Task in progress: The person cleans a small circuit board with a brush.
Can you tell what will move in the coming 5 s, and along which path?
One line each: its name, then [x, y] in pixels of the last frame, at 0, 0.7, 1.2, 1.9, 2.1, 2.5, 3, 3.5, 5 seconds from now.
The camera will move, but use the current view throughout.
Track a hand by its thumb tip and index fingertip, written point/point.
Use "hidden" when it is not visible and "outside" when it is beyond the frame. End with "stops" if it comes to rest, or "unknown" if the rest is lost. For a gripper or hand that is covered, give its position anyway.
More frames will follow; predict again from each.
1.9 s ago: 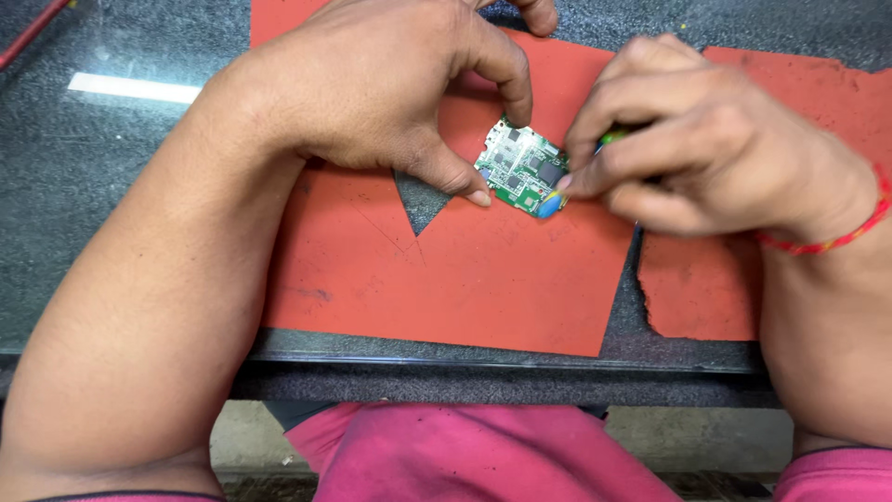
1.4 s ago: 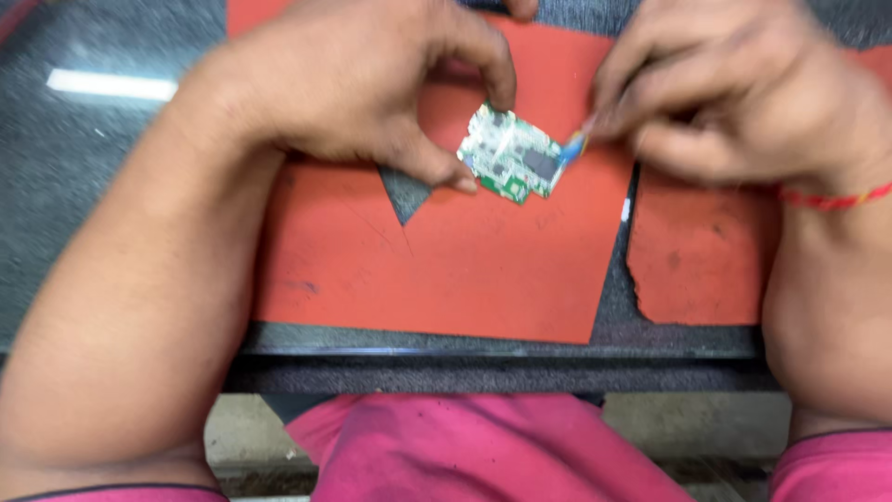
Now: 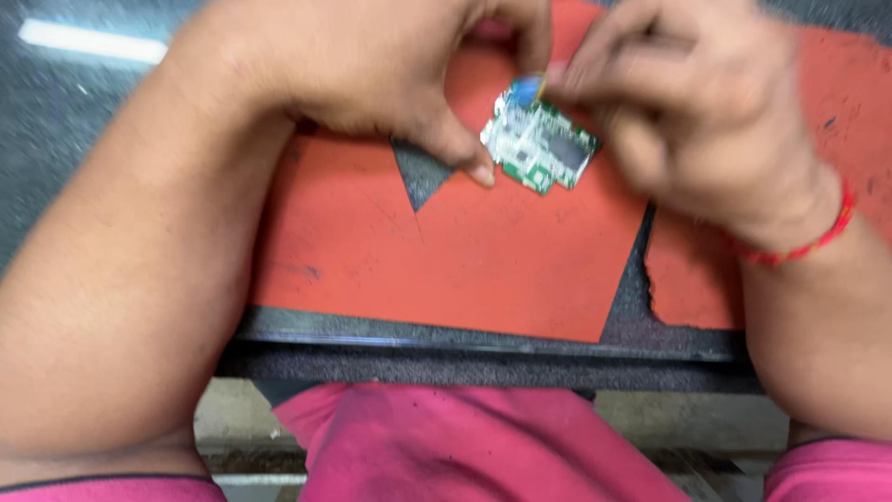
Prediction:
small toothbrush with blue head: [532, 89] [527, 89] [527, 99] [537, 112] [540, 100] [531, 137] [531, 115] [556, 133] [603, 169]
left hand: [484, 190]/[529, 83] [490, 191]/[551, 72] [486, 190]/[548, 77] [493, 200]/[560, 77] [488, 204]/[564, 78] [491, 202]/[552, 80] [488, 202]/[546, 78] [494, 198]/[528, 99] unknown
right hand: [588, 88]/[558, 95] [567, 160]/[536, 169] [601, 117]/[565, 133] [606, 127]/[570, 137] [575, 174]/[542, 182] [604, 125]/[572, 137] [595, 115]/[573, 131] [606, 137]/[583, 146] [651, 176]/[623, 175]

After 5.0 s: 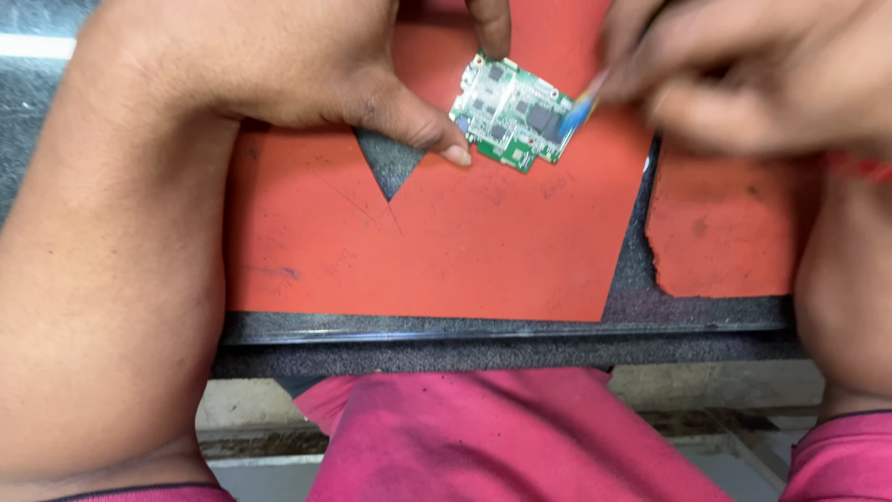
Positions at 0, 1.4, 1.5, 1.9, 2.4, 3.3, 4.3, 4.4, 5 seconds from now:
small toothbrush with blue head: [580, 110] [495, 43] [465, 146] [498, 72] [487, 110] [490, 61] [533, 153] [551, 130] [472, 119]
right hand: [638, 111]/[602, 115] [540, 126]/[510, 140] [530, 129]/[504, 143] [566, 94]/[538, 113] [575, 95]/[537, 109] [557, 98]/[529, 115] [613, 112]/[571, 116] [613, 106]/[571, 113] [544, 98]/[517, 106]

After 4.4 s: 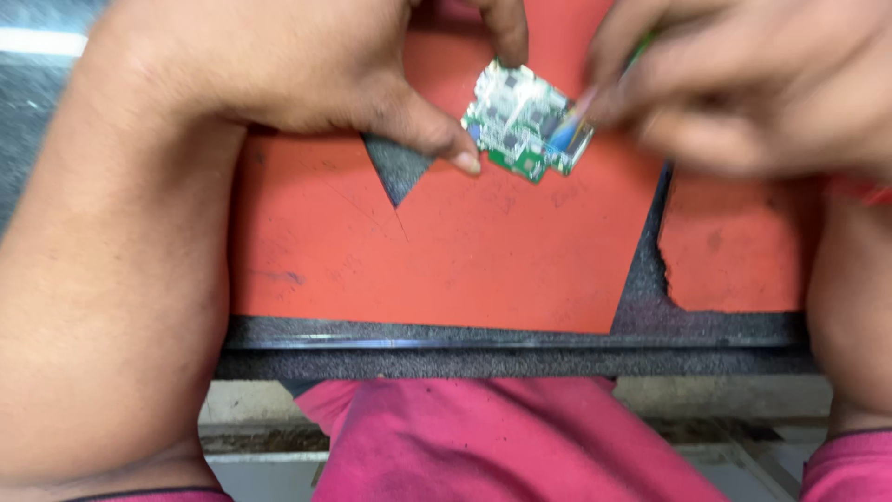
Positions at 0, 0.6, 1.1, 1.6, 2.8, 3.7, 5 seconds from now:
small toothbrush with blue head: [570, 128] [494, 114] [461, 109] [444, 107] [485, 45] [490, 139] [517, 170]
left hand: [474, 180]/[494, 68] [432, 148]/[485, 17] [422, 155]/[456, 31] [411, 157]/outside [425, 158]/[468, 28] [443, 157]/[472, 33] [434, 198]/[468, 92]
right hand: [635, 106]/[592, 112] [568, 94]/[542, 102] [553, 74]/[509, 90] [531, 58]/[497, 75] [562, 59]/[512, 60] [566, 92]/[541, 104] [583, 164]/[558, 172]

